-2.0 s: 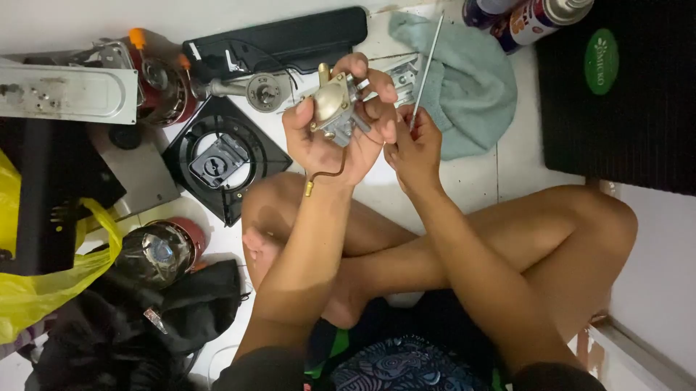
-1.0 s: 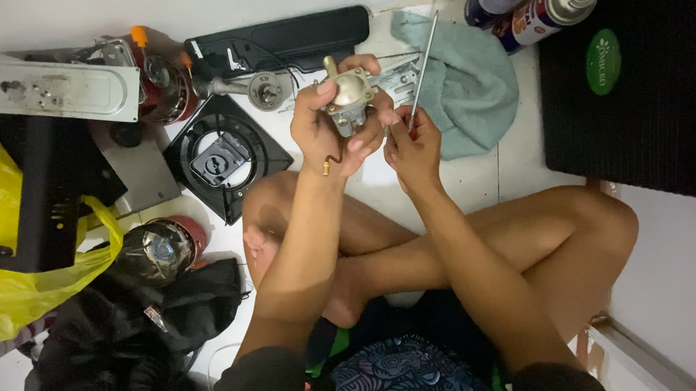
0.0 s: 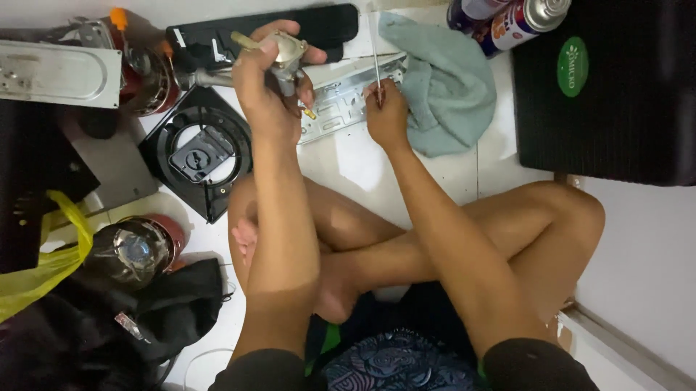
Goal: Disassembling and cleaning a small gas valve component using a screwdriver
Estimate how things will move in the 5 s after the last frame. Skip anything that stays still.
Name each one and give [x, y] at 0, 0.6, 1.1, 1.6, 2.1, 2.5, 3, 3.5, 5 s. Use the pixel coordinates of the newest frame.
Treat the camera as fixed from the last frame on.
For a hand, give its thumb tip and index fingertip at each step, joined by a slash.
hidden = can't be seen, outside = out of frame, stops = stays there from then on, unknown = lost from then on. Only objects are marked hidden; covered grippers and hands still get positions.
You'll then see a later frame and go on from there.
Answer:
metal gas valve with copper tube: [284, 56] [378, 137] [394, 150] [404, 146] [404, 146] [404, 146] [404, 146] [404, 146] [413, 75]
red-handled screwdriver: [377, 67] [445, 58] [438, 48] [448, 44] [460, 39] [458, 39] [457, 39] [457, 37] [526, 31]
small curved metal bracket: hidden [407, 99] [410, 89] [412, 80] [412, 69] [413, 71] [413, 71] [413, 68] [469, 56]
left hand: [264, 48]/[291, 26] [382, 160]/[380, 138] [388, 173]/[377, 141] [394, 96]/[399, 85] [399, 88]/[404, 72] [402, 88]/[405, 73] [400, 89]/[405, 73] [400, 88]/[405, 72] [394, 88]/[395, 58]
right hand: [370, 96]/[369, 95] [419, 86]/[423, 83] [418, 84]/[419, 82] [423, 68]/[423, 69] [424, 68]/[429, 62] [424, 68]/[427, 66] [424, 68]/[427, 64] [424, 67]/[427, 63] [487, 47]/[491, 45]

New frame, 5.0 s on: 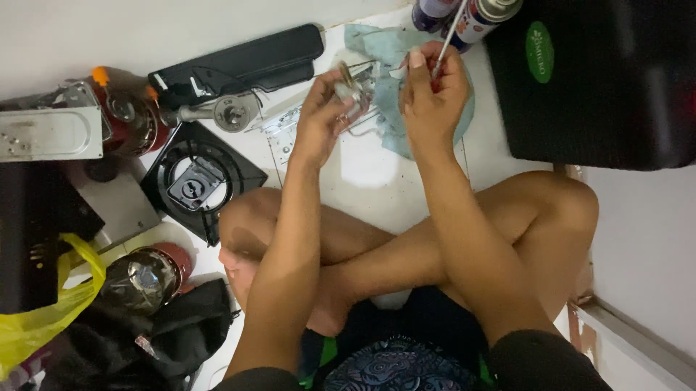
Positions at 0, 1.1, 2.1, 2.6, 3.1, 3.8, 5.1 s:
metal gas valve with copper tube: [352, 93] [320, 87] [316, 84] [320, 86] [283, 86] [303, 93] [314, 94]
red-handled screwdriver: [449, 38] [450, 48] [450, 43] [448, 43] [471, 35] [412, 57] [409, 62]
small curved metal bracket: [399, 70] [389, 77] [395, 77] [393, 77] [414, 71] [363, 100] [353, 118]
left hand: [346, 104]/[344, 74] [305, 106]/[312, 55] [350, 91]/[301, 44] [347, 92]/[291, 43] [258, 79]/[294, 56] [275, 74]/[334, 65] [273, 86]/[339, 64]
right hand: [414, 59]/[419, 55] [408, 72]/[412, 66] [411, 66]/[417, 61] [411, 66]/[415, 59] [434, 57]/[435, 55] [374, 96]/[379, 88] [365, 102]/[372, 98]

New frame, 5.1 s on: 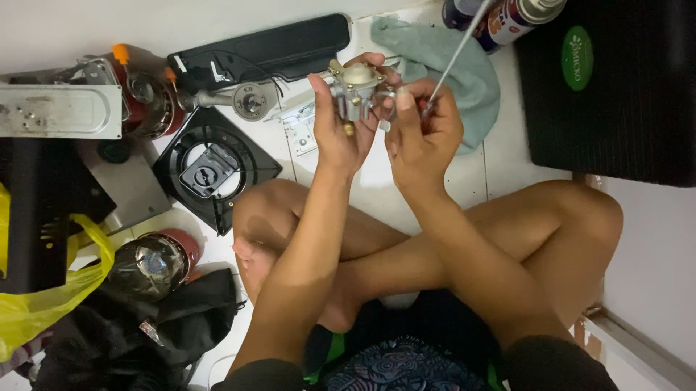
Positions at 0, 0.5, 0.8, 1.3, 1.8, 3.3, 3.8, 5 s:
metal gas valve with copper tube: [357, 88] [376, 92] [373, 91] [355, 84] [369, 98] [348, 82] [362, 93] [350, 88]
red-handled screwdriver: [452, 62] [490, 66] [482, 66] [456, 62] [453, 72] [419, 60] [441, 55] [388, 70]
small curved metal bracket: [387, 115] [417, 87] [409, 98] [395, 95] [387, 105] [395, 115] [409, 106] [390, 106]
left hand: [308, 77]/[377, 59] [400, 126]/[380, 66] [400, 116]/[375, 64] [377, 103]/[356, 59] [335, 90]/[376, 75] [362, 92]/[348, 53] [392, 113]/[368, 70] [367, 97]/[358, 69]
right hand: [402, 99]/[408, 96] [438, 90]/[441, 86] [425, 91]/[432, 87] [404, 96]/[410, 94] [398, 108]/[405, 103] [401, 103]/[406, 99] [420, 91]/[425, 95] [400, 108]/[400, 94]

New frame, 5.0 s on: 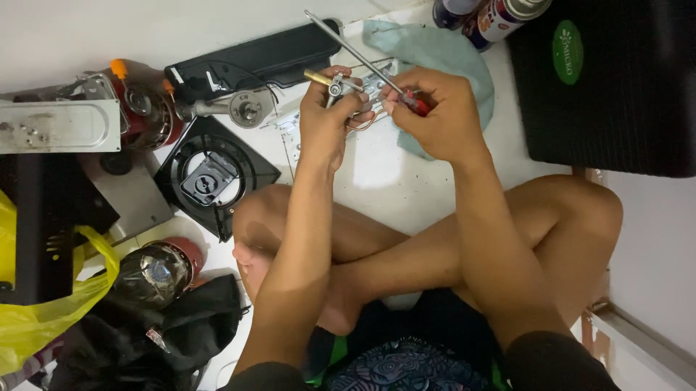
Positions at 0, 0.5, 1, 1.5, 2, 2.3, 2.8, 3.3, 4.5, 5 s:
metal gas valve with copper tube: [340, 89] [333, 86] [333, 92] [339, 97] [344, 101] [353, 108] [373, 110] [347, 90] [339, 91] [339, 91]
red-handled screwdriver: [375, 70] [416, 47] [414, 60] [474, 74] [472, 73] [484, 68] [496, 52] [459, 58] [433, 63] [434, 69]
small curved metal bracket: [380, 105] [380, 87] [365, 120] [430, 182] [429, 165] [434, 153] [411, 91] [376, 107] [355, 107] [354, 109]
left hand: [358, 97]/[348, 71] [317, 85]/[345, 62] [311, 96]/[349, 66] [320, 102]/[357, 74] [323, 106]/[361, 76] [348, 130]/[361, 87] [400, 125]/[383, 100] [327, 86]/[342, 65] [311, 86]/[348, 63] [310, 87]/[348, 64]
right hand: [390, 107]/[389, 94] [401, 87]/[401, 85] [393, 115]/[393, 106] [443, 156]/[435, 146] [444, 145]/[439, 130] [451, 132]/[447, 123] [433, 87]/[435, 79] [402, 97]/[400, 94] [375, 108]/[374, 100] [371, 110]/[371, 102]

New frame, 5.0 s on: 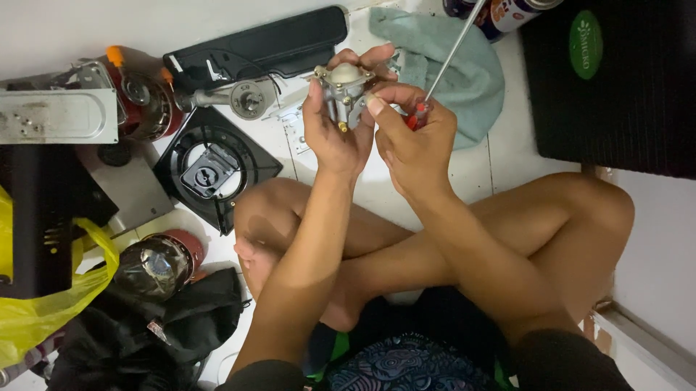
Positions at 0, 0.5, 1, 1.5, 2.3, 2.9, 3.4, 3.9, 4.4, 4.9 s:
metal gas valve with copper tube: [345, 89] [341, 84] [283, 76] [303, 74] [348, 91] [345, 94] [347, 100] [354, 112] [346, 111] [331, 106]
red-handled screwdriver: [445, 67] [452, 64] [386, 60] [398, 52] [447, 42] [441, 42] [449, 42] [445, 41] [440, 41] [421, 151]
small curved metal bracket: [360, 108] [367, 96] hidden hidden [378, 76] [376, 75] [379, 80] [380, 79] [373, 73] [351, 63]
left hand: [314, 84]/[355, 60] [315, 80]/[345, 55] [251, 77]/[277, 50] [290, 72]/[287, 46] [378, 95]/[364, 82] [369, 95]/[360, 87] [372, 102]/[361, 92] [366, 95]/[363, 85] [357, 89]/[356, 81] [334, 87]/[335, 76]
right hand: [379, 109]/[378, 100] [385, 100]/[387, 93] [358, 101]/[358, 101] [371, 95]/[373, 87] [396, 70]/[394, 62] [389, 78]/[395, 67] [394, 83]/[403, 69] [401, 71]/[399, 63] [398, 73]/[397, 66] [440, 155]/[444, 149]

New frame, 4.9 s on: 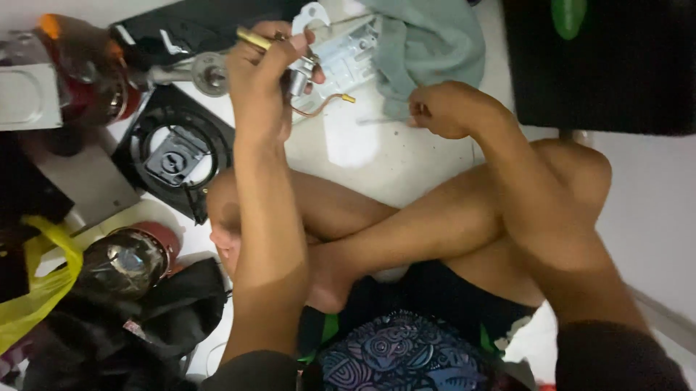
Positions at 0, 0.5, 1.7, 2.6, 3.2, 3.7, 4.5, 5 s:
metal gas valve with copper tube: [294, 68] [300, 75] [303, 77] [316, 79] [324, 80] [326, 84] [318, 77] [319, 77]
red-handled screwdriver: [397, 119] [418, 148] stops
small curved metal bracket: [311, 17] [322, 25] [327, 43] [341, 39] [351, 44] [355, 47] [344, 31] [348, 33]
left hand: [294, 46]/[295, 34] [305, 53]/[305, 41] [316, 61]/[312, 53] [330, 64]/[323, 52] [339, 68]/[337, 57] [337, 71]/[337, 59] [317, 53]/[323, 43] [327, 54]/[327, 43]
right hand: [417, 123]/[420, 117] [445, 144]/[441, 140] [396, 115]/[393, 109] [360, 44]/[357, 38] [363, 39]/[364, 30] [367, 42]/[370, 34] [361, 54]/[364, 26] [360, 35]/[363, 25]

